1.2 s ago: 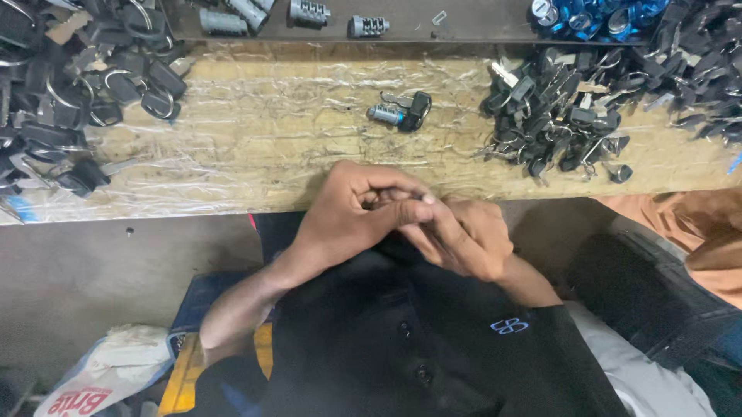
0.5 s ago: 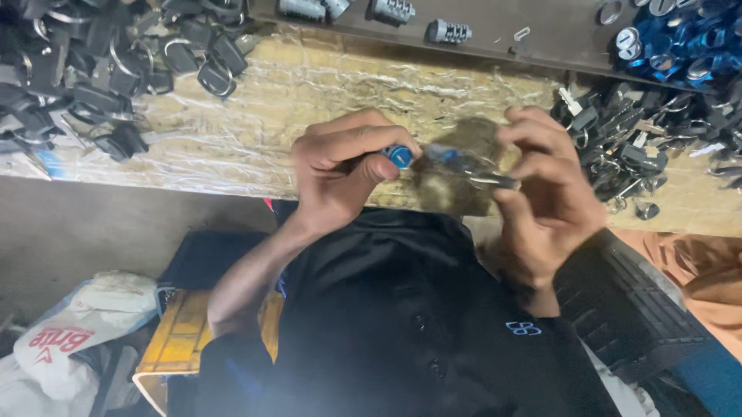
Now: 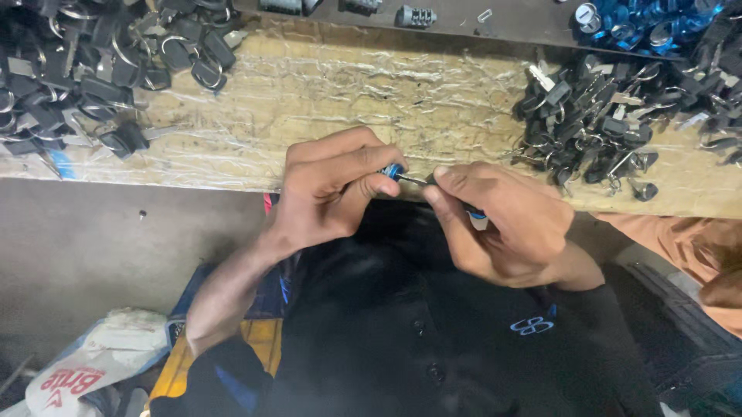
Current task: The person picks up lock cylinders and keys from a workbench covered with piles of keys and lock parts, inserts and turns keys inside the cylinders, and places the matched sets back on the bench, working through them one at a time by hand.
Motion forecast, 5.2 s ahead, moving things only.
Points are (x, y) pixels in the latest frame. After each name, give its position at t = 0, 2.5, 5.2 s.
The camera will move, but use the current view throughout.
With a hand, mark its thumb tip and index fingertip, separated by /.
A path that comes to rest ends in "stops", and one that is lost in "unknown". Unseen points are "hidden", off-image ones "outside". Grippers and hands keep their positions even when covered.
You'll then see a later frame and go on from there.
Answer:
left hand: (399, 180)/(399, 157) (408, 105)/(405, 99) (392, 82)/(388, 87)
right hand: (438, 187)/(453, 176) outside unknown

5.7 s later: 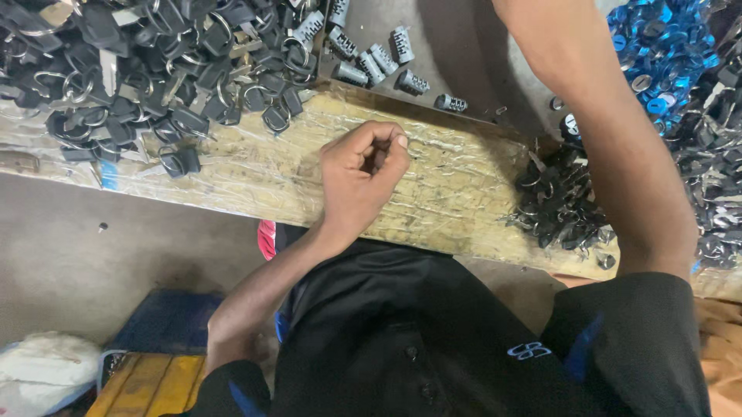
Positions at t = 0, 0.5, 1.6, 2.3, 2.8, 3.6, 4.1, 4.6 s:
grey lock cylinder: (451, 103) (451, 103) (451, 103) (465, 96) (481, 115) (479, 176) (470, 198) (460, 192)
left hand: (403, 143)/(402, 144) (400, 145)/(399, 147) (433, 203)/(440, 202) (407, 168)/(414, 170) (406, 163)/(415, 167) (449, 173)/(460, 179) (453, 185)/(452, 194) (442, 187)/(436, 194)

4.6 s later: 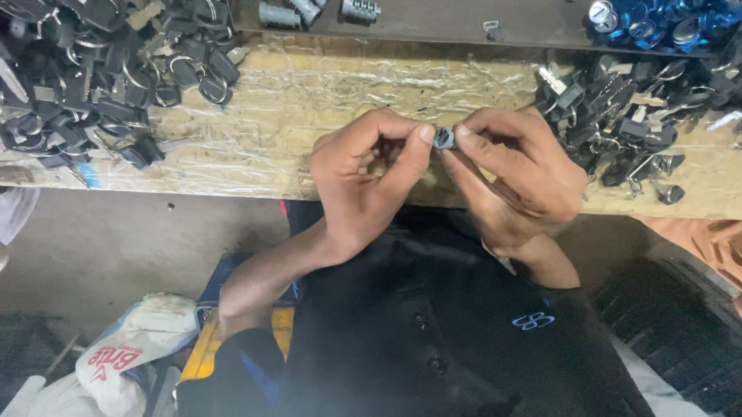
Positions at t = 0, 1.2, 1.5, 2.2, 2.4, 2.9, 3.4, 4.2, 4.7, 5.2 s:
grey lock cylinder: (443, 138) (469, 143) (454, 149) (443, 153) (418, 145) (408, 119) (411, 115) (433, 218) (442, 175) (429, 148)
blue lock cap: hidden hidden hidden hidden hidden hidden outside (447, 209) (445, 172) (431, 146)
left hand: (427, 134)/(422, 142) (428, 135)/(436, 143) (432, 140)/(434, 147) (443, 156)/(434, 140) (416, 131)/(418, 123) (401, 119)/(401, 113) (397, 115)/(404, 106) (446, 201)/(441, 186) (454, 155)/(462, 148) (436, 148)/(436, 138)
right hand: (443, 149)/(460, 128) (455, 151)/(484, 126) (447, 154)/(464, 135) (434, 163)/(454, 140) (479, 137)/(489, 112) outside outside (444, 219)/(455, 192) (461, 191)/(473, 173) (544, 139)/(571, 131)

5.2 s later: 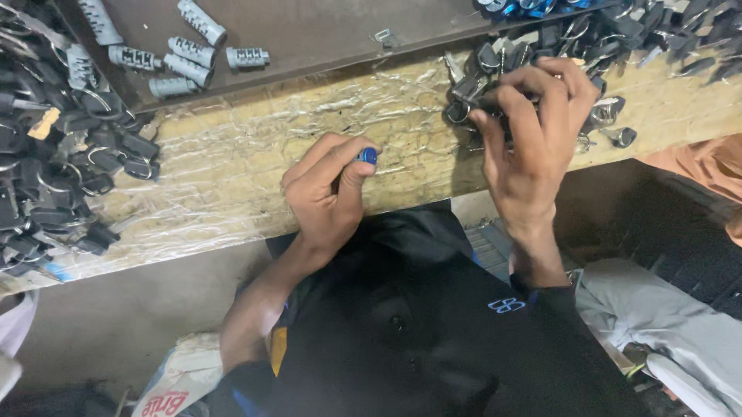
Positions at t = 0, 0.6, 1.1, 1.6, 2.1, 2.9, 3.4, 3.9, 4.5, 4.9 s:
grey lock cylinder: (366, 158) (352, 176) (346, 164) (341, 151) (274, 154) (308, 154) (327, 146) stops
blue lock cap: (368, 155) (353, 176) (350, 163) (347, 149) (334, 151) (317, 153) (335, 146) stops
black-headed keys on a ring: (487, 104) (426, 199) (387, 183) (361, 173) (361, 158) (378, 130) (370, 129) stops
left hand: (373, 156)/(372, 146) (359, 180)/(366, 159) (376, 162)/(372, 145) (345, 146)/(352, 137) (305, 146)/(314, 124) (349, 132)/(334, 111) (319, 131)/(308, 125) (295, 127)/(303, 120) (318, 137)/(313, 127) (300, 135)/(295, 136)
right hand: (478, 116)/(497, 105) (438, 156)/(443, 135) (388, 146)/(400, 147) (400, 203)/(380, 91) (400, 171)/(392, 121) (415, 128)/(434, 93) outside outside outside unknown

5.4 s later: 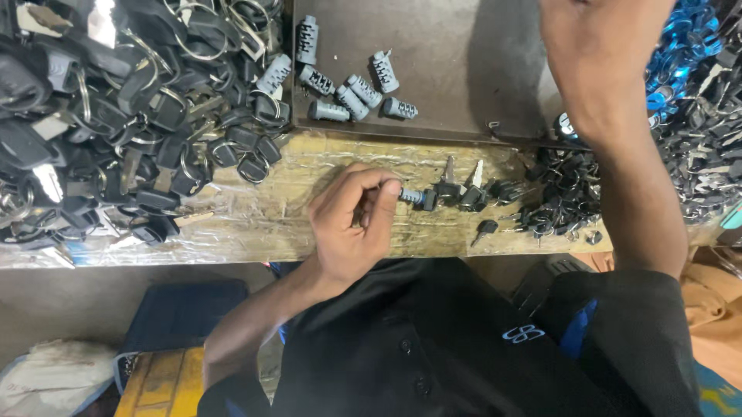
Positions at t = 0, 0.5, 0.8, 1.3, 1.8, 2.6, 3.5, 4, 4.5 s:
grey lock cylinder: (410, 196) (410, 196) (410, 196) (410, 196) (484, 161) hidden hidden hidden hidden
left hand: (395, 182)/(392, 180) (389, 172)/(386, 176) (432, 186)/(430, 197) (342, 154)/(356, 159) (288, 165)/(302, 202) (127, 252)/(175, 246) unknown
right hand: outside/(576, 6) (520, 22)/(529, 25) (486, 176)/(483, 179) (461, 187)/(464, 188) (489, 169)/(488, 162) (345, 265)/(340, 198) (507, 205)/(504, 185) (414, 247)/(427, 209) (360, 228)/(383, 178)

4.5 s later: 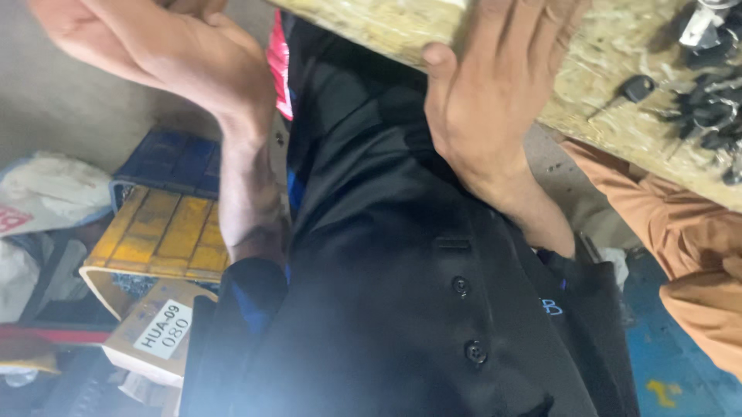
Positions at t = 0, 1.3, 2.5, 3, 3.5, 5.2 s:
left hand: outside/(147, 10) (433, 67)/(442, 66) outside outside (651, 30)/(651, 29) outside
right hand: (433, 48)/outside (505, 84)/(524, 60) unknown

